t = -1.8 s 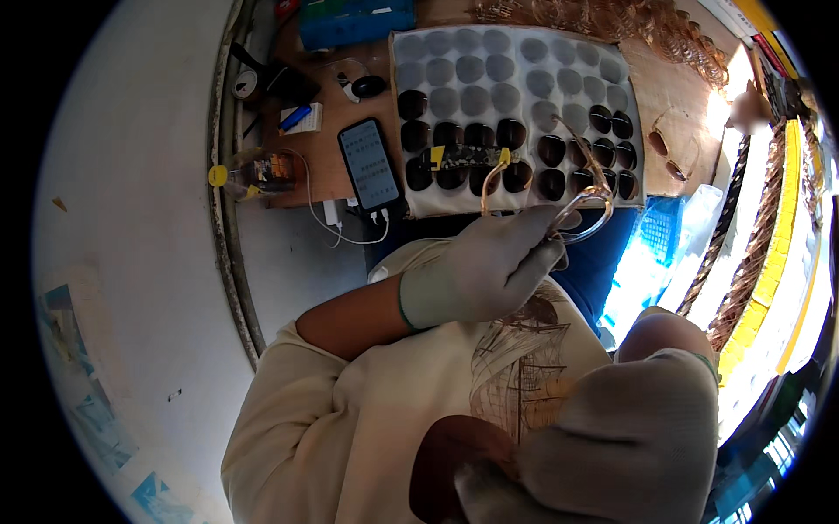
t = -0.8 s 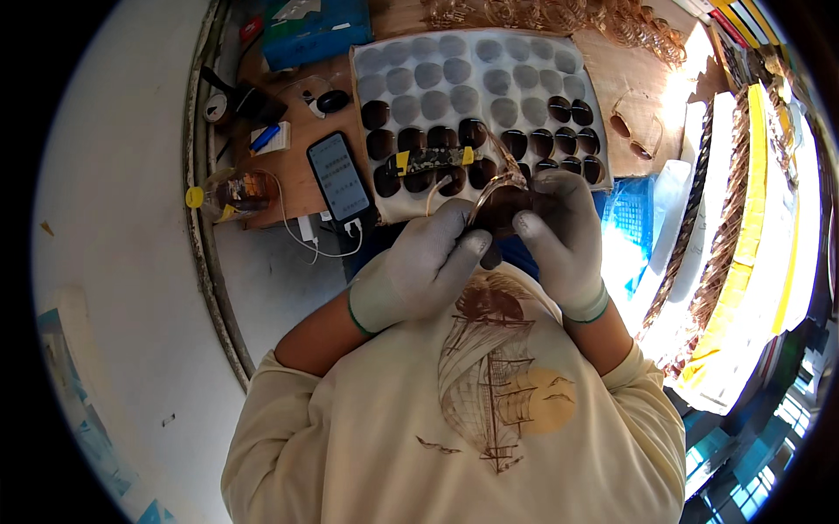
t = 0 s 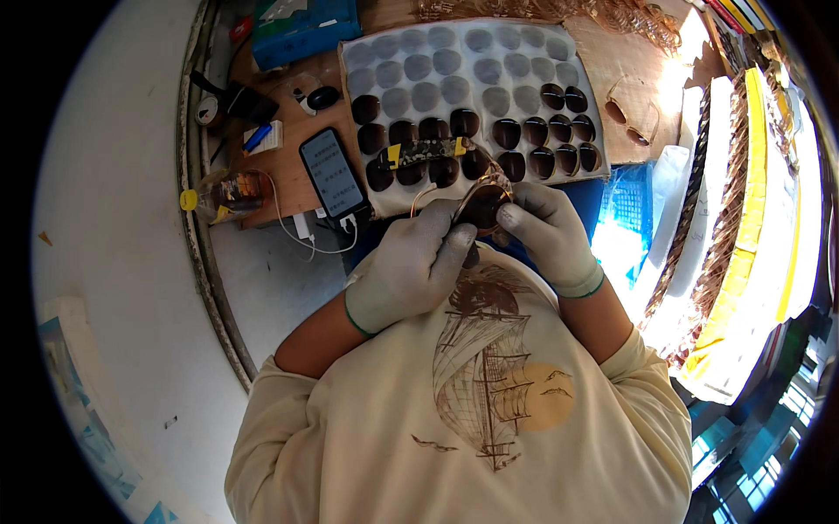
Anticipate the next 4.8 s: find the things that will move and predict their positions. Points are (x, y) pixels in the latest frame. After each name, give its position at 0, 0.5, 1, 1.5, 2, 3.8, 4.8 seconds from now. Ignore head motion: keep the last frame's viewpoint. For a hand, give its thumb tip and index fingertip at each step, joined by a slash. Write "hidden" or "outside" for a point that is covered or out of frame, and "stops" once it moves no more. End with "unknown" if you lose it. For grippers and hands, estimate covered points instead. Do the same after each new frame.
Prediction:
clear amber sunglasses frame: (480, 199) (494, 213) (496, 206) (493, 208) (488, 210) (473, 201) (586, 165)
dark tinted lens: (484, 208) (497, 230) (497, 213) (494, 214) (488, 217) (472, 213) (597, 183)
dark tinted lens: (553, 97) (553, 97) (553, 97) (553, 97) (553, 97) (553, 97) (521, 60)
left hand: (466, 227)/(469, 219) (474, 236)/(467, 242) (472, 235)/(493, 221) (468, 237)/(487, 232) (468, 238)/(471, 242) (464, 247)/(450, 195) (544, 86)/(526, 74)
right hand: (501, 210)/(488, 215) (524, 222)/(485, 212) (517, 212)/(494, 222) (514, 220)/(499, 229) (506, 217)/(494, 228) (485, 245)/(497, 243) (607, 198)/(599, 183)

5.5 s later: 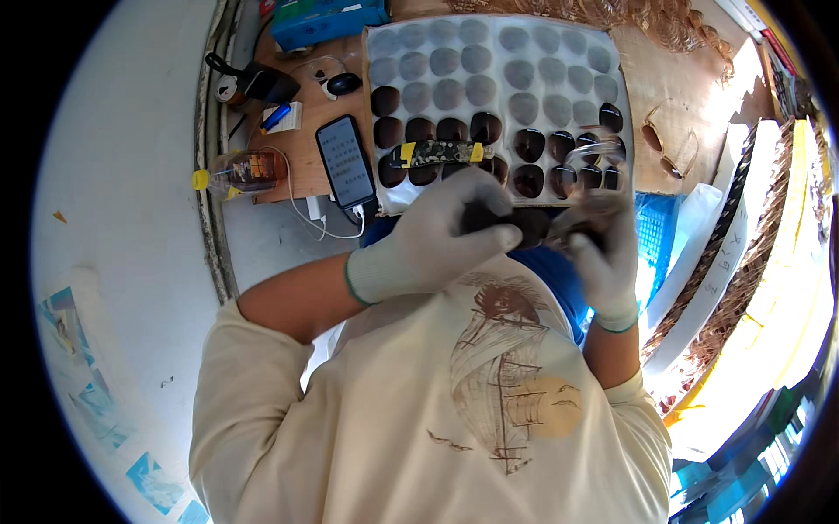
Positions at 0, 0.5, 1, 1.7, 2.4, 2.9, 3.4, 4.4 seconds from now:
clear amber sunglasses frame: (590, 194) (471, 235) (473, 233) (475, 229) (485, 263) (665, 140) stops
dark tinted lens: (522, 228) (475, 238) (476, 235) (480, 231) (487, 265) hidden hidden hidden
left hand: (512, 229)/(499, 208) (448, 239)/(460, 216) (454, 236)/(465, 228) (460, 243)/(466, 222) (462, 270)/(469, 256) (452, 182)/(466, 153) outside (468, 161)/(476, 134)
right hand: (580, 240)/(585, 193) (494, 260)/(469, 238) (500, 255)/(481, 242) (484, 250)/(477, 226) (494, 312)/(469, 259) (659, 166)/(663, 147) (629, 116)/(641, 93) (389, 109)/(400, 93)

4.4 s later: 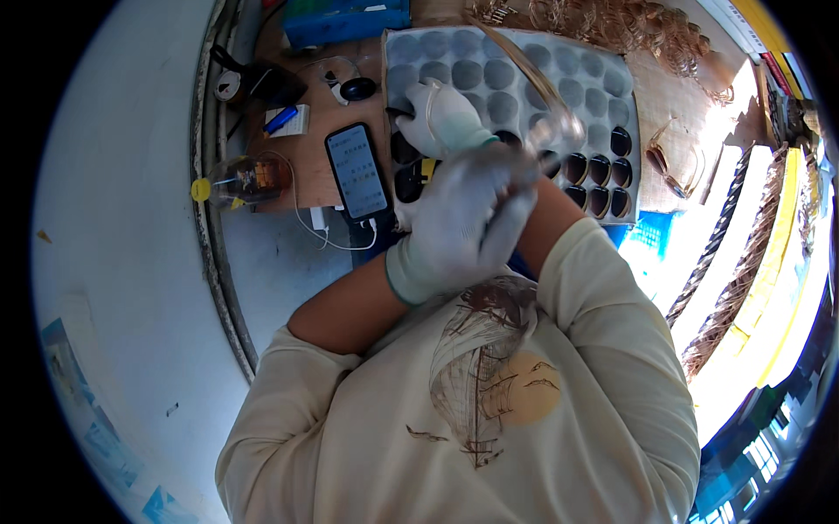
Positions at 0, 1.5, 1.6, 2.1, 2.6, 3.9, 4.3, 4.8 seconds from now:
clear amber sunglasses frame: (544, 121) (507, 271) (513, 268) (511, 257) (501, 268) (539, 242) (587, 275) (655, 238)
dark tinted lens: (401, 111) (506, 294) (512, 291) (510, 276) (506, 286) (538, 268) (596, 282) (666, 255)
left hand: (515, 195)/(528, 171) (480, 305)/(488, 285) (487, 300)/(491, 283) (490, 286)/(495, 275) (476, 293)/(495, 268) (512, 284)/(518, 236) (555, 298)/(567, 261) (613, 149)/(600, 116)
right hand: (406, 120)/(417, 103) (523, 287)/(502, 274) (532, 289)/(509, 276) (527, 268)/(515, 272) (516, 283)/(509, 300) (532, 279)/(543, 273) (577, 293)/(600, 259) (651, 270)/(659, 245)

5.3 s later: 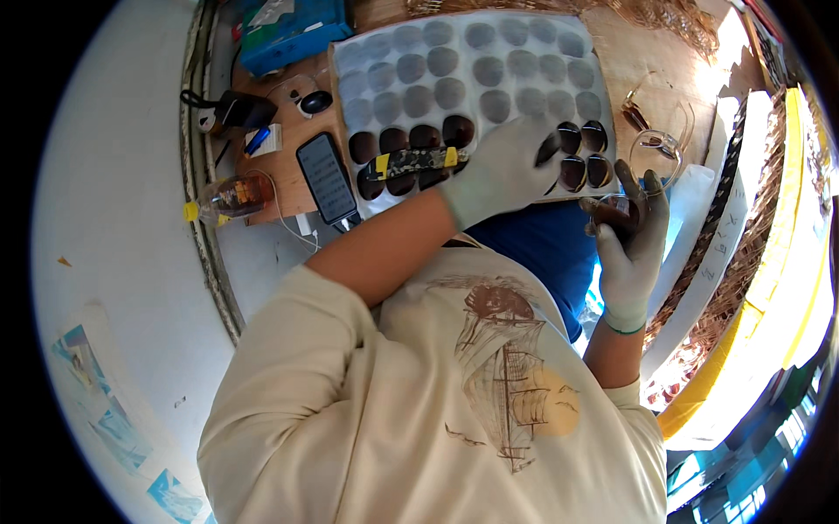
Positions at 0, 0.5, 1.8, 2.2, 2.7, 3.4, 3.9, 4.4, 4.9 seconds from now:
clear amber sunglasses frame: (632, 190) (462, 205) (523, 193) (450, 237) (445, 242) (451, 253) (449, 253) (464, 261) (442, 286)
dark tinted lens: (548, 147) (434, 228) (504, 206) (449, 242) (446, 248) (452, 260) (451, 263) (464, 272) (441, 295)
left hand: (557, 158)/(548, 143) (436, 235)/(432, 198) (445, 213)/(454, 165) (421, 254)/(444, 239) (423, 255)/(430, 249) (423, 264)/(437, 258) (424, 279)/(432, 267) (437, 285)/(442, 259) (422, 315)/(433, 286)
right hand: (611, 227)/(643, 174) (475, 242)/(465, 212) (519, 231)/(512, 211) (474, 264)/(449, 254) (464, 270)/(440, 258) (472, 280)/(459, 266) (457, 283)/(442, 250) (462, 292)/(476, 280) (477, 339)/(456, 291)

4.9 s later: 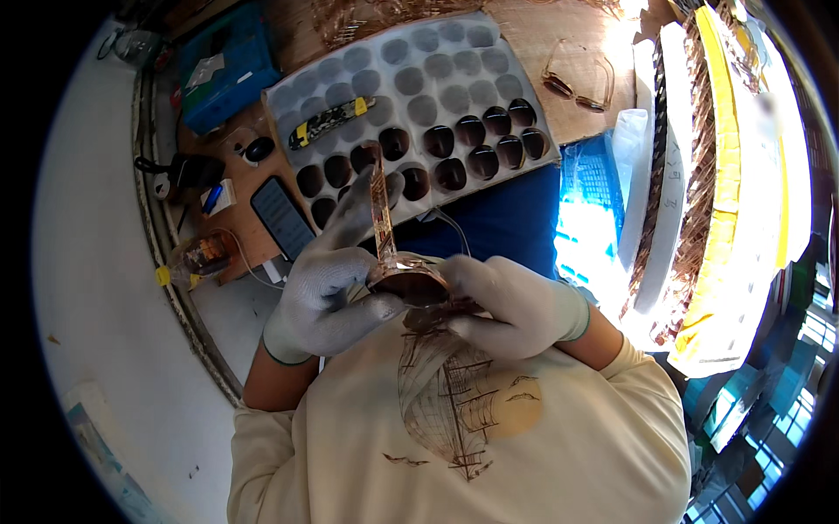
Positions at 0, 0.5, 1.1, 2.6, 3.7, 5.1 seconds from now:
clear amber sunglasses frame: (574, 89) (565, 90) (555, 92) (774, 119) hidden hidden
clear amber sunglasses frame: (409, 278) (573, 96) (555, 107) (778, 129) hidden hidden
amber sunglasses with dark lenses: (577, 85) (567, 85) (556, 85) (773, 114) hidden hidden
left hand: (397, 310)/(399, 278) (448, 254)/(449, 222) (448, 280)/(449, 245) (463, 202)/(469, 162) (518, 184)/(508, 162) (395, 288)/(393, 252)
right hand: (458, 321)/(424, 280) (590, 111)/(589, 88) (558, 120)/(560, 105) (778, 131)/(777, 124) (754, 87)/(771, 110) (416, 160)/(416, 146)

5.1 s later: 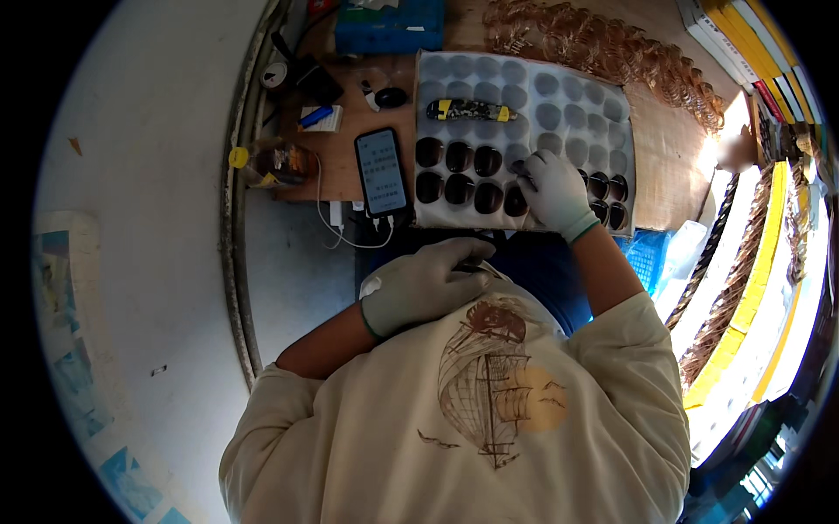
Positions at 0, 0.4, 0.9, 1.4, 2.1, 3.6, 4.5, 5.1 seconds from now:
clear amber sunglasses frame: hidden hidden hidden (513, 42) (513, 203) (515, 228) (533, 250) (518, 238)
dark tinted lens: (520, 168) (545, 198) (589, 192) (540, 181) (529, 224) (524, 242) (537, 265) (521, 249)
left hand: (485, 280)/(485, 250) (457, 249)/(454, 218) (488, 25)/(488, 28) (520, 68)/(514, 53) (506, 247)/(512, 230) (500, 256)/(505, 251) (509, 280)/(508, 267) (500, 266)/(510, 252)
right hand: (524, 183)/(530, 172) (539, 214)/(548, 209) (583, 197)/(591, 195) (545, 200)/(550, 191) (541, 236)/(546, 210) (537, 245)/(521, 247) (566, 259)/(531, 239) (531, 252)/(510, 244)

